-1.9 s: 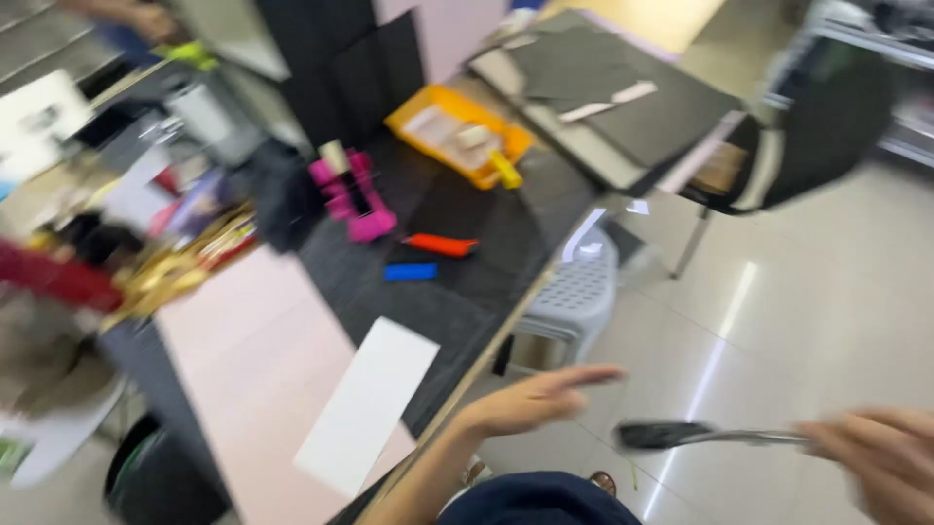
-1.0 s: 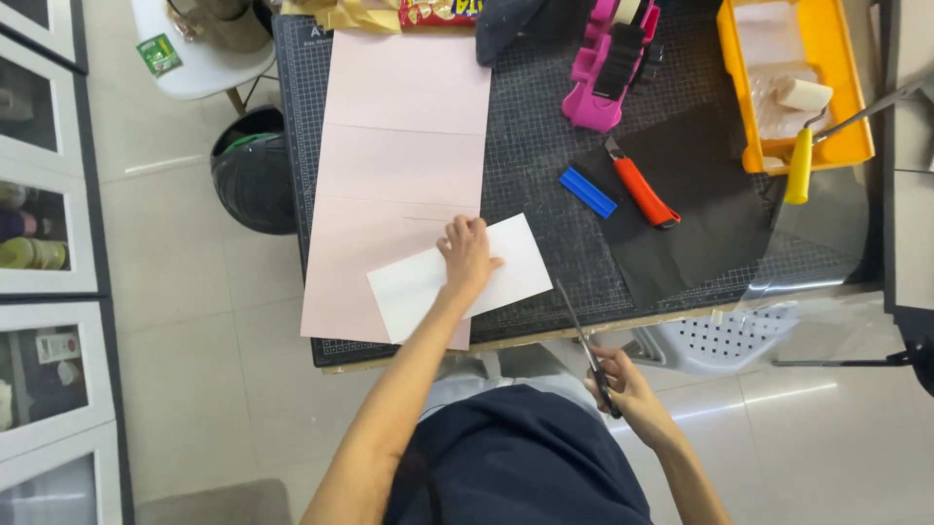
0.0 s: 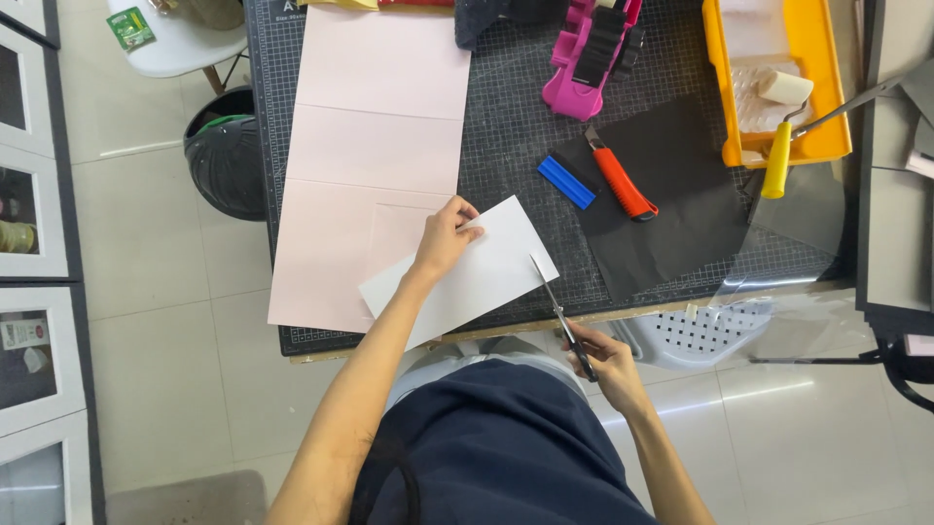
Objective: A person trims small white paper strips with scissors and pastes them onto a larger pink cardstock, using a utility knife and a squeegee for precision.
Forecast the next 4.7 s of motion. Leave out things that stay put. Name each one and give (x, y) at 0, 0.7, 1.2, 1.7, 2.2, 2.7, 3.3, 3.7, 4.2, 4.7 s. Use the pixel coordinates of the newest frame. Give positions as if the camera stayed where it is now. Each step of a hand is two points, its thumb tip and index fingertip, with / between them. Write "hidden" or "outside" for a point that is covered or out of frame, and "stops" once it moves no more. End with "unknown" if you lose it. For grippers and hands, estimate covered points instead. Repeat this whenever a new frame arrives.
black-handled scissors: (563, 322) (559, 309) (555, 304) (605, 298) (639, 320) (638, 290) (622, 303) stops
white paper sheet: (464, 274) (464, 279) (465, 291) (471, 204) (512, 148) stops
white paper strip: hidden hidden hidden (551, 276) (560, 270) (585, 202) (561, 262) (551, 283) (545, 287) (546, 290)
left hand: (483, 232)/(476, 219) (490, 237)/(484, 227) (505, 256)/(501, 242) (533, 176)/(539, 160) (537, 256)/(548, 237) (557, 229)/(555, 224) (572, 261)/(577, 218) (561, 270)/(592, 246) (554, 275)/(594, 251) (560, 279)/(598, 251)
right hand: (564, 358)/(568, 325) (556, 344)/(562, 313) (553, 331)/(558, 302) (606, 323)/(604, 297) (641, 349)/(638, 321) (648, 325)/(637, 292) (628, 341)/(622, 300) (633, 351)/(621, 307) stops

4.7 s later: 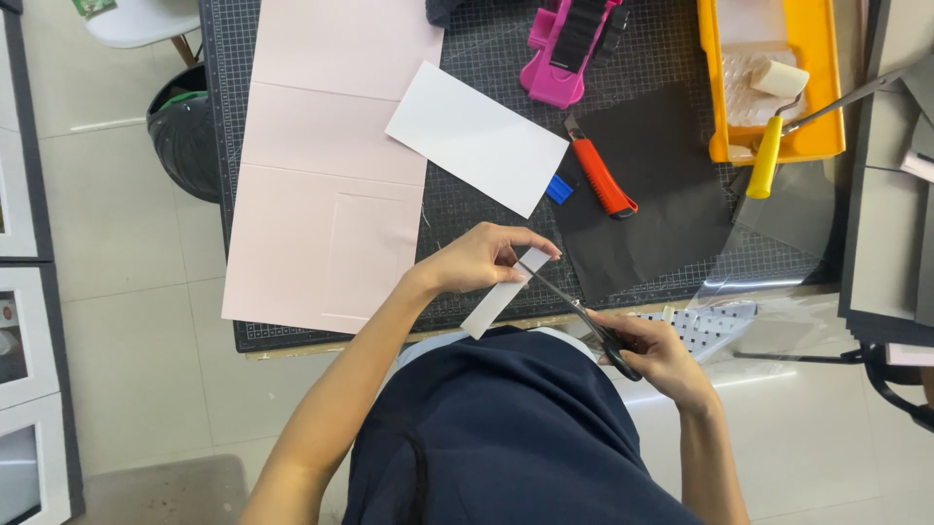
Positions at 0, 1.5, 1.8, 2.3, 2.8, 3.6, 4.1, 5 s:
black-handled scissors: (584, 315) (591, 288) (589, 299) (588, 298) (588, 297) (609, 260) (625, 246) (625, 246)
white paper strip: (502, 295) (582, 255) stops
small white paper piece: hidden (559, 229) (559, 219) (560, 220) (560, 222) (545, 235) (588, 168) hidden
left hand: (518, 283)/(558, 254) (557, 233)/(557, 211) (553, 218)/(527, 191) (555, 222)/(519, 194) (556, 223)/(520, 198) (540, 231)/(544, 221) (573, 178)/(572, 156) (448, 147)/(449, 137)
right hand: (596, 363)/(585, 317) (576, 341)/(588, 276) (578, 352)/(584, 285) (577, 351)/(583, 283) (575, 354)/(583, 286) (633, 305)/(624, 260) (598, 165)/(591, 161) (733, 6)/(728, 10)

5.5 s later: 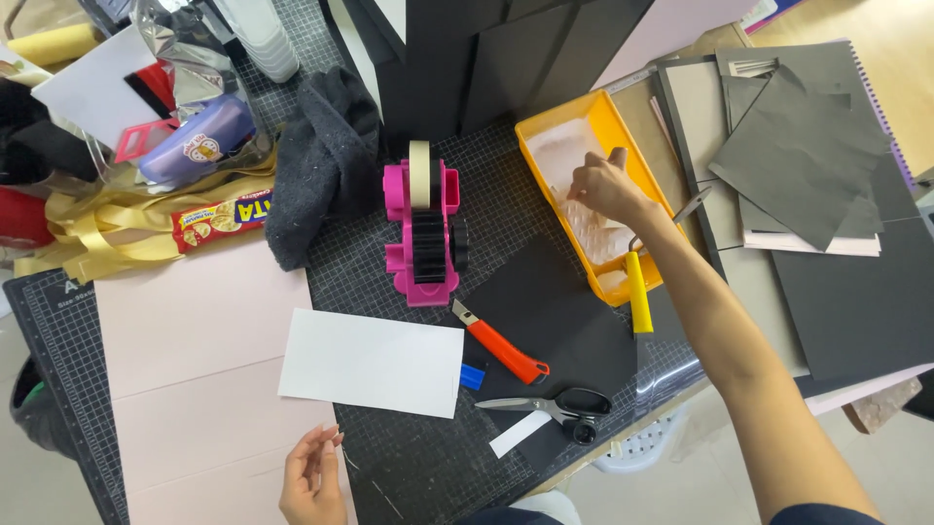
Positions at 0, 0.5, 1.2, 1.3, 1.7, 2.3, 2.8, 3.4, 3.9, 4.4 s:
small white paper piece: hidden hidden (375, 521) outside outside outside (555, 394) (612, 320) (671, 245) outside
large pink cardstock: (216, 411) (216, 411) (250, 438) (249, 440) (244, 438) (239, 464) (247, 445) (238, 451) (241, 456) (246, 452)
left hand: (330, 444)/(324, 429) (326, 486)/(306, 461) outside outside outside outside outside outside outside outside
right hand: (568, 192)/(567, 192) (591, 185)/(589, 179) outside/(387, 515) outside/(383, 522) outside outside (560, 407)/(571, 395) (645, 205)/(640, 210) (671, 251)/(682, 251) outside/(401, 517)

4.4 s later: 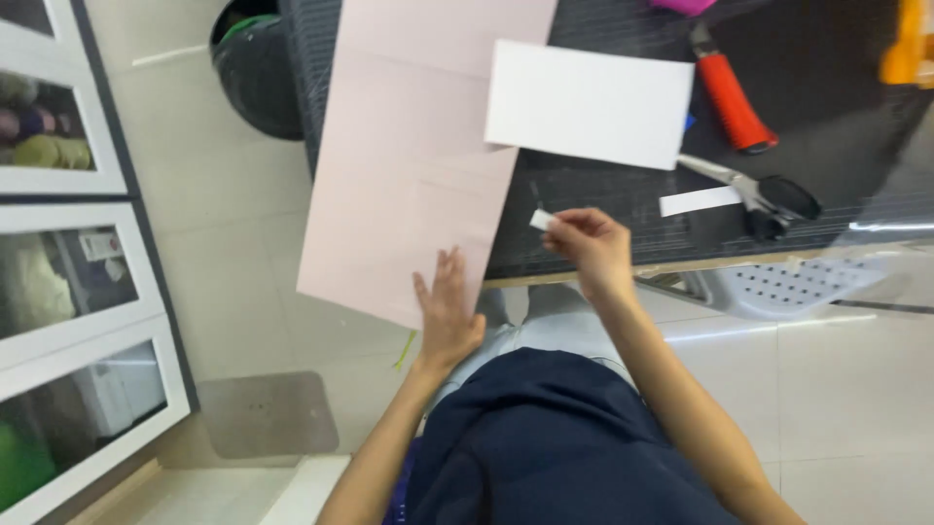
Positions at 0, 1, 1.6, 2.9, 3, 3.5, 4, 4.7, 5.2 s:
small white paper piece: (541, 220) (492, 251) (489, 251) (492, 251) (494, 248) (493, 255) (494, 258) (500, 249) (505, 246)
large pink cardstock: (420, 117) (404, 128) (402, 134) (403, 134) (404, 137) (406, 141) stops
left hand: (474, 319)/(461, 256) (464, 325)/(451, 264) (468, 328)/(455, 268) (464, 332)/(482, 260) (465, 333)/(482, 260) (468, 337)/(475, 260) (467, 338)/(476, 260) (471, 336)/(485, 261) (501, 296)/(493, 245)
right hand: (551, 226)/(558, 218) (496, 255)/(502, 253) (489, 252)/(495, 245) (496, 252)/(498, 246) (498, 249)/(500, 243) (498, 254)/(498, 250) (498, 257)/(499, 251) (506, 250)/(509, 245) (513, 248)/(513, 243)

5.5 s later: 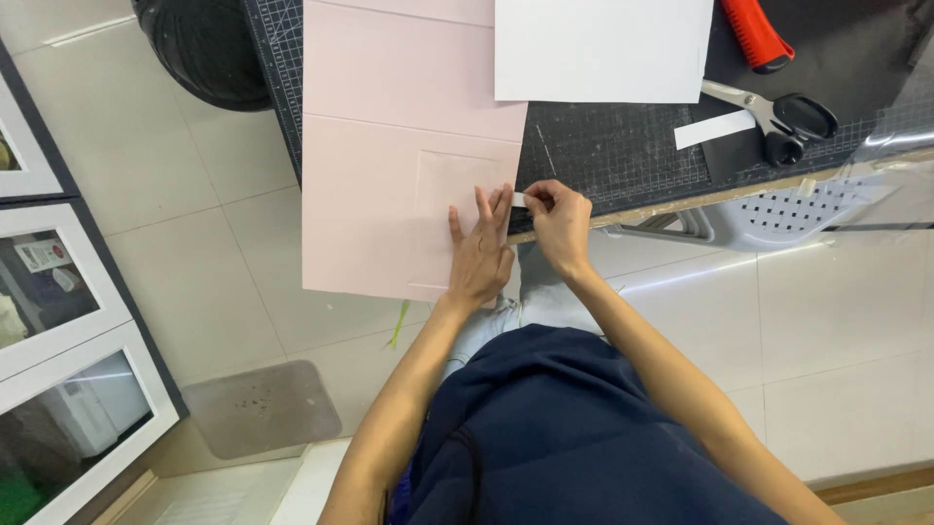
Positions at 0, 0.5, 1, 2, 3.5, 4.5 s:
white paper sheet: (601, 42) (601, 42) (601, 42) outside (738, 56) (738, 56)
small white paper piece: (518, 200) (551, 192) hidden hidden hidden hidden
large pink cardstock: (407, 82) (415, 73) (426, 66) (426, 36) (405, 97) (418, 138)
left hand: (507, 248)/(507, 191) (507, 252)/(510, 196) (498, 278)/(500, 222) (471, 223)/(436, 179) (482, 212)/(423, 174) (486, 215)/(420, 174)
right hand: (529, 199)/(526, 194) (563, 195)/(563, 187) outside outside (457, 180)/(436, 173) (458, 176)/(456, 182)

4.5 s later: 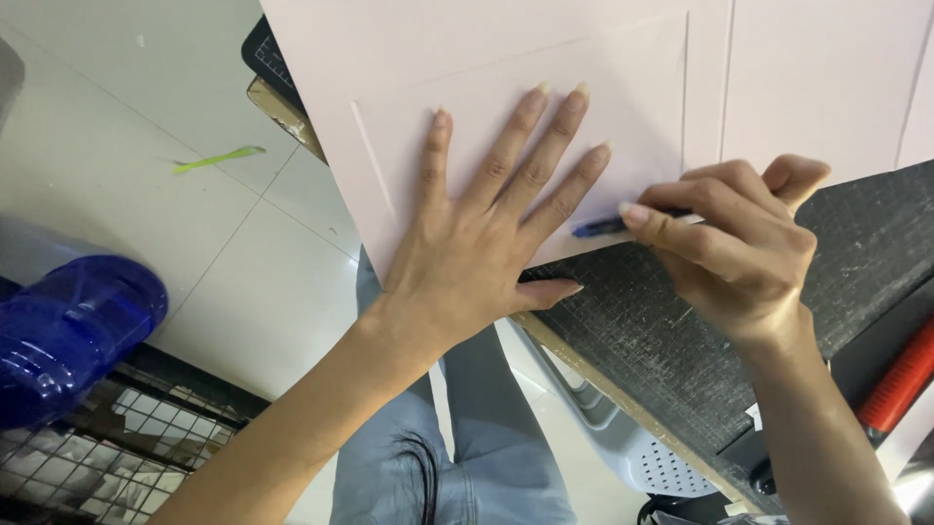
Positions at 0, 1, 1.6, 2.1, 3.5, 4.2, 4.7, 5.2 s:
large pink cardstock: (686, 95) (680, 90) (682, 87) (683, 95) (677, 98) (672, 108) (681, 104) (670, 104)
small blue squeegee: (607, 227) (655, 223) (661, 225) (653, 232) (614, 232) (599, 251) (577, 251) (590, 249)
left hand: (582, 295)/(611, 144) (576, 296)/(608, 142) (576, 297)/(608, 142) (576, 296)/(607, 139) (577, 293)/(606, 142) (579, 294)/(608, 138) (578, 285)/(587, 117) (579, 288)/(581, 120)
right hand: (631, 212)/(626, 221) (676, 225)/(690, 226) (688, 201)/(695, 225) (682, 208)/(679, 230) (650, 216)/(636, 232) (647, 230)/(614, 242) (618, 237)/(594, 242) (632, 239)/(624, 248)

